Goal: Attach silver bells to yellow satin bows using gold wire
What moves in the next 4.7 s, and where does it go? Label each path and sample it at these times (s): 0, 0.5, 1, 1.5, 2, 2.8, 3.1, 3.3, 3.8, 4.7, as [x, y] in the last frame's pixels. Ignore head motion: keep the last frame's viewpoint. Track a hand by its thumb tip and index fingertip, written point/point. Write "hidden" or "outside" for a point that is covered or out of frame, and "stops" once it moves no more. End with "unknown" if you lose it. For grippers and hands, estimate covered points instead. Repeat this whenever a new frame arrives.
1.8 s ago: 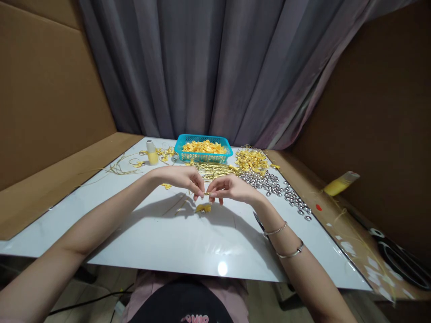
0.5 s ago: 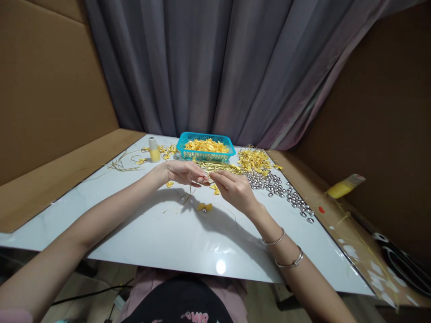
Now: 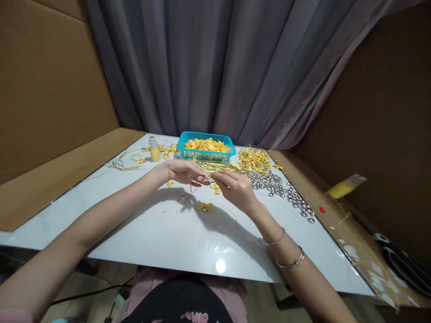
yellow satin bow with silver bell: [205, 207] [205, 207] [205, 207] [205, 207] [207, 204] [202, 196] [202, 197] [204, 200] [203, 203] [205, 205]
gold wire: [190, 189] [190, 190] [190, 190] [190, 186] [189, 184] [183, 215] [183, 216] [181, 220] hidden hidden
needle with thin yellow thread: [209, 177] [209, 175] [210, 174] [220, 169] [217, 205] [206, 205] [207, 206] [213, 203] [210, 205] hidden
left hand: [206, 176]/[206, 178] [207, 175]/[205, 177] [207, 174]/[205, 176] [202, 194]/[201, 192] [205, 209]/[203, 204] [203, 196]/[200, 198] [202, 196]/[201, 199] [201, 198]/[203, 203] [203, 201]/[206, 206] [208, 203]/[206, 215]
right hand: [216, 176]/[209, 178] [216, 176]/[209, 175] [218, 176]/[209, 175] [225, 170]/[217, 172] [219, 206]/[216, 207] [207, 205]/[205, 205] [209, 207]/[207, 210] [215, 204]/[212, 209] [216, 203]/[208, 209] [219, 206]/[208, 212]

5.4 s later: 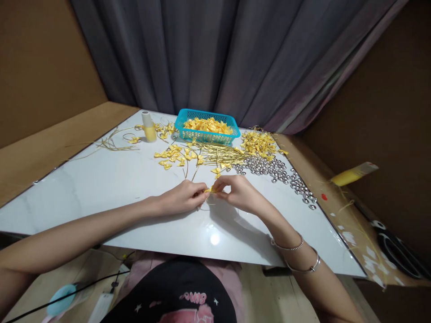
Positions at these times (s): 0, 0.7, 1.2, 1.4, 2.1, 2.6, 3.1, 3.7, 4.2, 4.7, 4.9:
yellow satin bow with silver bell: [209, 190] [211, 195] [211, 197] [211, 195] [211, 195] [210, 195] [211, 195] [206, 190] [206, 185] stops
gold wire: [200, 207] [200, 212] [198, 212] [198, 211] [200, 206] [202, 202] [202, 202] hidden hidden hidden [197, 194]
needle with thin yellow thread: hidden [213, 203] [214, 202] [214, 202] [213, 201] [213, 201] [212, 195] [212, 187] [207, 190] [220, 185] [230, 174]
left hand: [208, 195]/[202, 204] [210, 198]/[205, 207] [209, 201]/[203, 209] [210, 199]/[202, 207] [209, 198]/[205, 207] [209, 196]/[202, 209] [208, 196]/[204, 207] [207, 190]/[201, 201] [205, 187]/[201, 198] [204, 186]/[197, 195] [204, 186]/[196, 196]
right hand: [217, 194]/[211, 192] [212, 202]/[216, 194] [211, 201]/[215, 198] [210, 201]/[215, 197] [212, 201]/[215, 196] [212, 199]/[214, 190] [210, 201]/[213, 192] [211, 186]/[214, 189] [207, 192]/[203, 194] [220, 184]/[233, 188] [239, 175]/[246, 179]

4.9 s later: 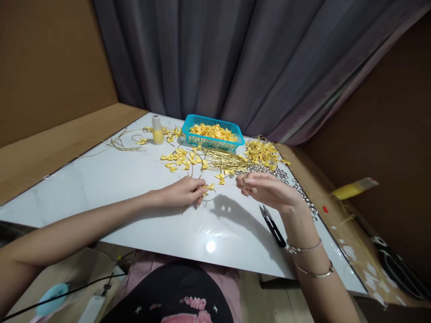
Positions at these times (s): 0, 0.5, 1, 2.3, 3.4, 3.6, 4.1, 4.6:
yellow satin bow with silver bell: [209, 188] [214, 207] [217, 214] [217, 197] [216, 194] [216, 193] [215, 186] [208, 179]
gold wire: [201, 197] [208, 209] [207, 216] [210, 202] [210, 201] [210, 199] [209, 193] [200, 187]
needle with thin yellow thread: [236, 180] [245, 162] [239, 164] [223, 197] [221, 195] [220, 194] [216, 198] [207, 207]
left hand: [208, 191]/[201, 199] [213, 207]/[205, 215] [213, 215]/[204, 223] [215, 199]/[210, 209] [213, 197]/[211, 208] [213, 196]/[212, 205] [211, 190]/[211, 200] [209, 176]/[206, 189]
right hand: [245, 182]/[251, 186] [259, 160]/[254, 159] [243, 168]/[244, 159] [221, 197]/[225, 203] [219, 194]/[220, 201] [219, 195]/[218, 202] [216, 197]/[215, 206] [203, 209]/[214, 219]

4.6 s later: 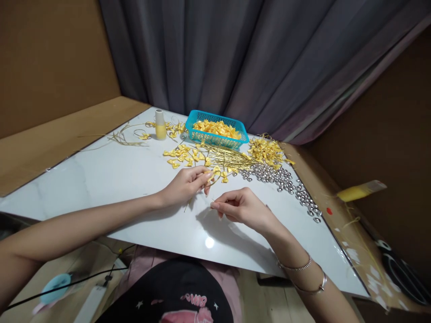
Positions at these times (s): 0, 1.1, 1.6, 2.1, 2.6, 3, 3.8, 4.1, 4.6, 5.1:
yellow satin bow with silver bell: [213, 177] [221, 180] [222, 180] [222, 180] [222, 180] [223, 181] [222, 179] [222, 180] [222, 182] [221, 184]
gold wire: [204, 185] [208, 180] [210, 180] [210, 179] [209, 179] [211, 180] [208, 176] [207, 176] [208, 182] [209, 185]
needle with thin yellow thread: [211, 205] [230, 185] [229, 187] [230, 186] [230, 186] [228, 187] [226, 185] [224, 185] [223, 188] [222, 183]
left hand: [214, 174]/[210, 187] [216, 179]/[210, 190] [217, 179]/[211, 190] [217, 179]/[213, 188] [216, 180]/[214, 188] [216, 180]/[211, 190] [212, 181]/[205, 185] [213, 183]/[204, 187] [216, 186]/[207, 194] [218, 183]/[212, 197]
right hand: [207, 207]/[218, 218] [232, 186]/[231, 192] [233, 190]/[224, 192] [234, 190]/[226, 196] [235, 189]/[229, 197] [235, 191]/[228, 198] [227, 187]/[224, 191] [228, 188]/[223, 191] [225, 188]/[224, 193] [228, 190]/[220, 181]

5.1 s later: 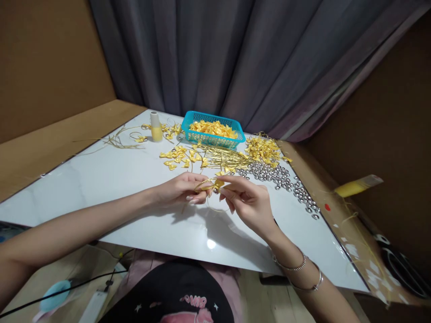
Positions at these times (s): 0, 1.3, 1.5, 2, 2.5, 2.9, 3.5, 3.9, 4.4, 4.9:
yellow satin bow with silver bell: [216, 184] [214, 198] [214, 199] [210, 203] [216, 197] [217, 193] [219, 189] [219, 186] stops
gold wire: [204, 185] [206, 202] [207, 203] [209, 210] [207, 203] [207, 201] [207, 192] [206, 187] stops
needle with thin yellow thread: [217, 183] hidden hidden hidden hidden [219, 201] [222, 199] stops
left hand: [213, 183]/[208, 197] [212, 197]/[206, 209] [212, 197]/[207, 208] [214, 198]/[208, 208] [214, 197]/[209, 207] [212, 194]/[210, 202] [215, 190]/[211, 199] [215, 185]/[209, 197] stops
right hand: [223, 190]/[215, 181] [225, 192]/[217, 198] [227, 193]/[217, 199] [231, 194]/[216, 201] [220, 198]/[218, 192] [216, 200]/[219, 202] [220, 199]/[226, 199] [222, 197]/[225, 200] stops

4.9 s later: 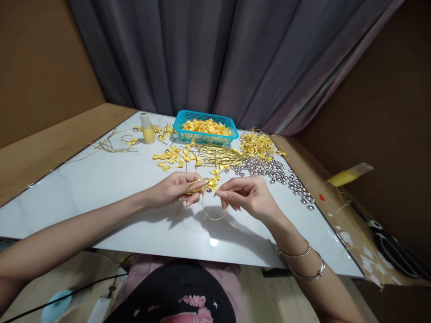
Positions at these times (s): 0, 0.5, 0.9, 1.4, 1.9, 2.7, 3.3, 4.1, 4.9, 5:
yellow satin bow with silver bell: [212, 184] [211, 183] [211, 185] [211, 186] [213, 189] [212, 190] [212, 191] [211, 188] [212, 195] [212, 196]
gold wire: [197, 186] [196, 184] [194, 183] [194, 186] [196, 189] [196, 191] [200, 197] [199, 195] [199, 199] [199, 200]
needle with thin yellow thread: [215, 194] [214, 192] [214, 193] [215, 194] [215, 195] [214, 196] [210, 212] [210, 210] hidden hidden
left hand: [208, 182]/[199, 196] [207, 180]/[199, 195] [205, 185]/[201, 195] [206, 186]/[202, 197] [207, 187]/[203, 200] [209, 191]/[205, 202] [208, 193]/[206, 204] [207, 191]/[206, 201] [209, 196]/[203, 207] [208, 197]/[203, 208]
right hand: [216, 194]/[218, 201] [215, 192]/[217, 199] [213, 192]/[214, 200] [214, 191]/[213, 199] [227, 191]/[218, 203] [224, 194]/[214, 204] [207, 196]/[214, 205] [208, 192]/[213, 198] [213, 200]/[209, 194] [212, 200]/[210, 196]

